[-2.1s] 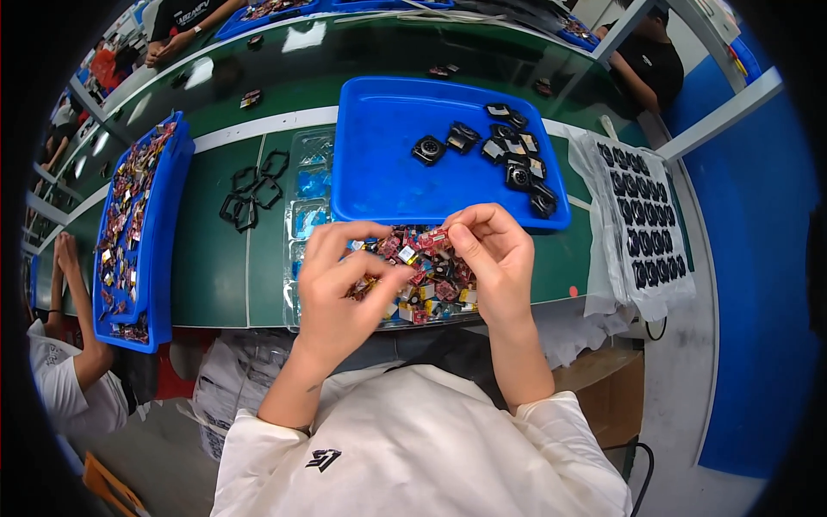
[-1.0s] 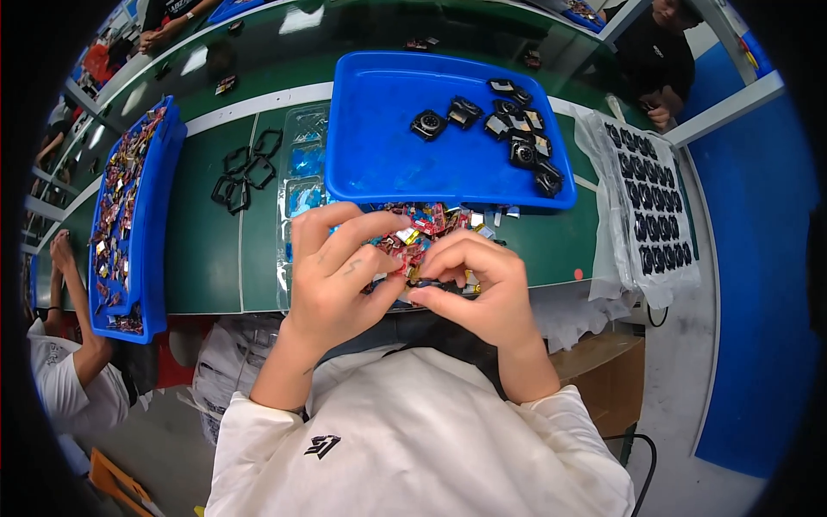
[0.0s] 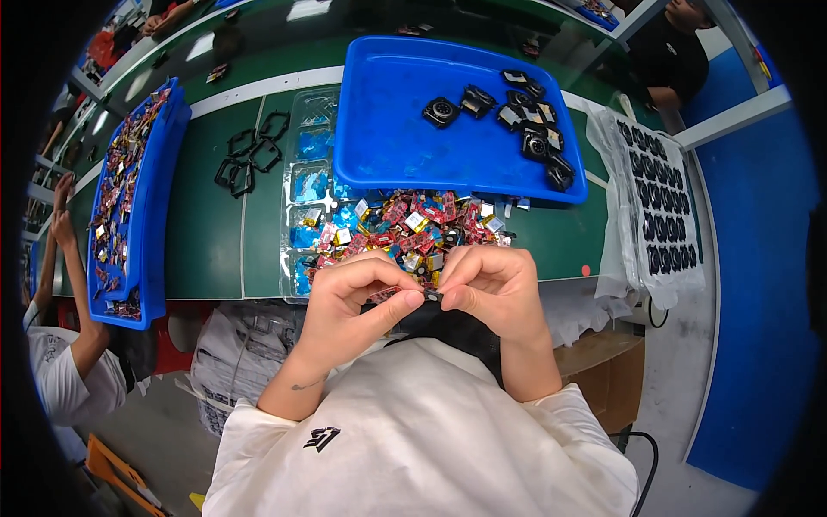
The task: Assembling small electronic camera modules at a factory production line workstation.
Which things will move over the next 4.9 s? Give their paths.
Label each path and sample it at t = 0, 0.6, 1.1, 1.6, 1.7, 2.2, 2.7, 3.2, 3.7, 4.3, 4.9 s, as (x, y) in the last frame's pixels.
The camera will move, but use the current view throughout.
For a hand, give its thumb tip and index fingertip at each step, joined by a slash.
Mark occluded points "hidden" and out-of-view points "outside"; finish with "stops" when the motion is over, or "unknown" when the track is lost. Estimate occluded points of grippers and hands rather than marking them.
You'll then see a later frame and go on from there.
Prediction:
red circuit board with battery: (388, 295) (372, 287) (361, 282) (368, 282) (372, 281) (359, 275) (370, 239) (371, 234) (379, 247) (420, 241) (420, 236)
black square camera housing: (535, 146) (535, 146) (535, 144) (492, 164) (492, 162) (515, 151) (421, 210) (417, 217) (416, 214) (440, 225) (442, 235)
left hand: (418, 300)/(416, 290) (403, 293)/(402, 292) (391, 285)/(390, 283) (397, 283)/(395, 279) (401, 284)/(398, 280) (391, 273)/(390, 271) (405, 215)/(406, 213) (403, 211)/(402, 208) (409, 223)/(411, 211) (412, 248)/(408, 235) (414, 244)/(407, 237)
right hand: (444, 298)/(449, 294) (444, 245)/(458, 231) (527, 156)/(543, 138) (511, 156)/(524, 136) (501, 163)/(517, 136) (499, 168)/(512, 164) (421, 221)/(421, 181) (420, 225)/(415, 192) (432, 215)/(426, 198) (432, 223)/(442, 205) (436, 242)/(445, 228)

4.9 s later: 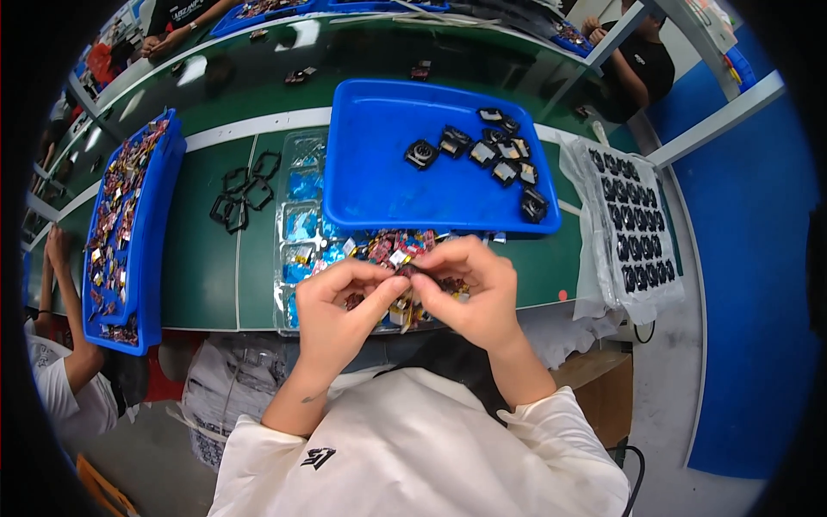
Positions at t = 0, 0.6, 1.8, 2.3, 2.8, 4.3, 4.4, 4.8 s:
red circuit board with battery: (402, 274) (492, 67) (479, 82) stops
black square camera housing: (421, 273) (504, 68) (483, 85) stops
red circuit board with battery: hidden hidden (412, 254) (372, 292) (385, 330) (380, 324) (380, 324) (373, 320)
left hand: (398, 280)/(391, 274) (233, 254)/(238, 241) (311, 280)/(307, 273) (366, 292)/(370, 291) (376, 328)/(380, 314) (390, 327)/(380, 316) (393, 327)/(385, 315) (398, 326)/(396, 318)
right hand: (417, 278)/(425, 265) (517, 74)/(511, 72) (450, 262)/(437, 258) (384, 298)/(385, 280) (400, 316)/(397, 312) (422, 308)/(422, 301) (422, 308)/(422, 302) (427, 318)/(425, 320)

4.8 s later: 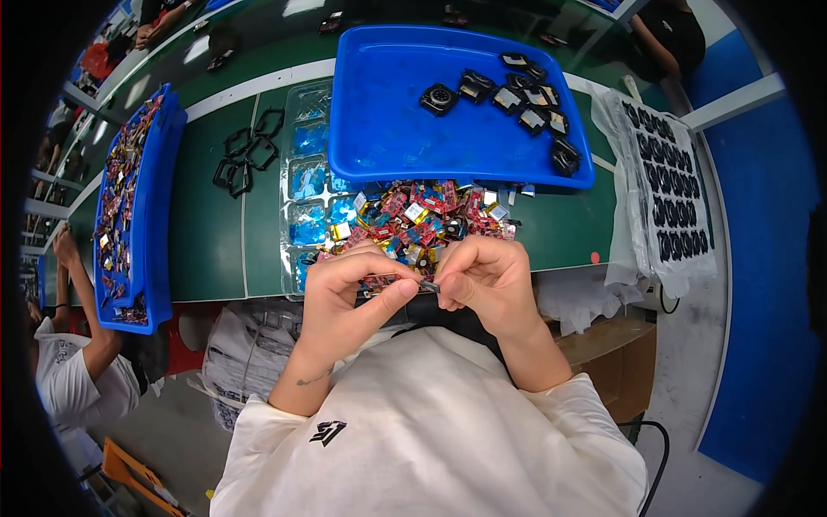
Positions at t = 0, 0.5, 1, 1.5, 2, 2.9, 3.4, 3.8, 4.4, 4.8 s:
red circuit board with battery: (385, 283) (383, 283) (381, 283) (378, 281) (375, 283) (366, 278) (370, 276) (364, 277) (373, 248) (372, 248)
black square camera housing: (565, 158) (565, 158) (565, 158) (565, 158) (565, 158) (565, 158) (569, 154) (539, 150) (426, 237) (423, 240)
left hand: (413, 288)/(411, 279) (411, 292)/(408, 287) (409, 287)/(405, 281) (402, 284)/(402, 279) (403, 283)/(401, 281) (384, 280)/(386, 277) (389, 279)/(389, 273) (396, 281)/(393, 276) (410, 234)/(409, 228) (408, 232)/(408, 226)
right hand: (445, 280)/(444, 283) (441, 283)/(442, 284) (429, 278)/(429, 273) (435, 286)/(430, 285) (430, 285)/(429, 284) (473, 215)/(475, 204) (558, 158)/(575, 142) (538, 144)/(536, 127) (423, 243)/(410, 205) (424, 243)/(410, 209)

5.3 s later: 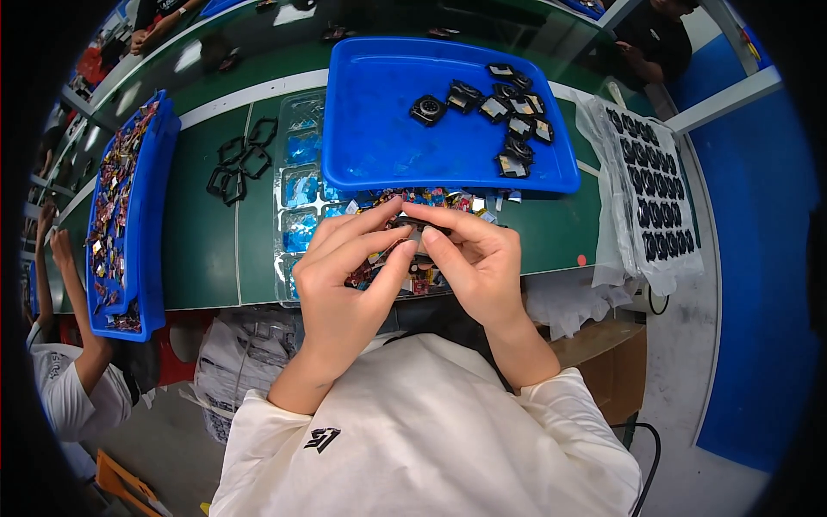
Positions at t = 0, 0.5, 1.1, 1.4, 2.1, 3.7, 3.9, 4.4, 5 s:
red circuit board with battery: (385, 256) (402, 255) (400, 244) (396, 229) (541, 55) (529, 45) stops
black square camera housing: (416, 233) (422, 239) (423, 242) (420, 231) (550, 53) (534, 47) stops
left hand: (405, 247)/(403, 232) (402, 270)/(389, 257) (404, 256)/(392, 234) (407, 253)/(394, 238) (242, 231)/(253, 241) (324, 240)/(320, 250) (397, 256)/(380, 256) (420, 214)/(427, 184) (399, 205)/(407, 181)
right hand: (429, 233)/(412, 203) (427, 238)/(417, 212) (421, 253)/(422, 226) (425, 248)/(423, 220) (554, 52)/(555, 56) (462, 193)/(464, 182) (473, 177)/(476, 168) (480, 177)/(484, 163) (480, 183)/(480, 162)

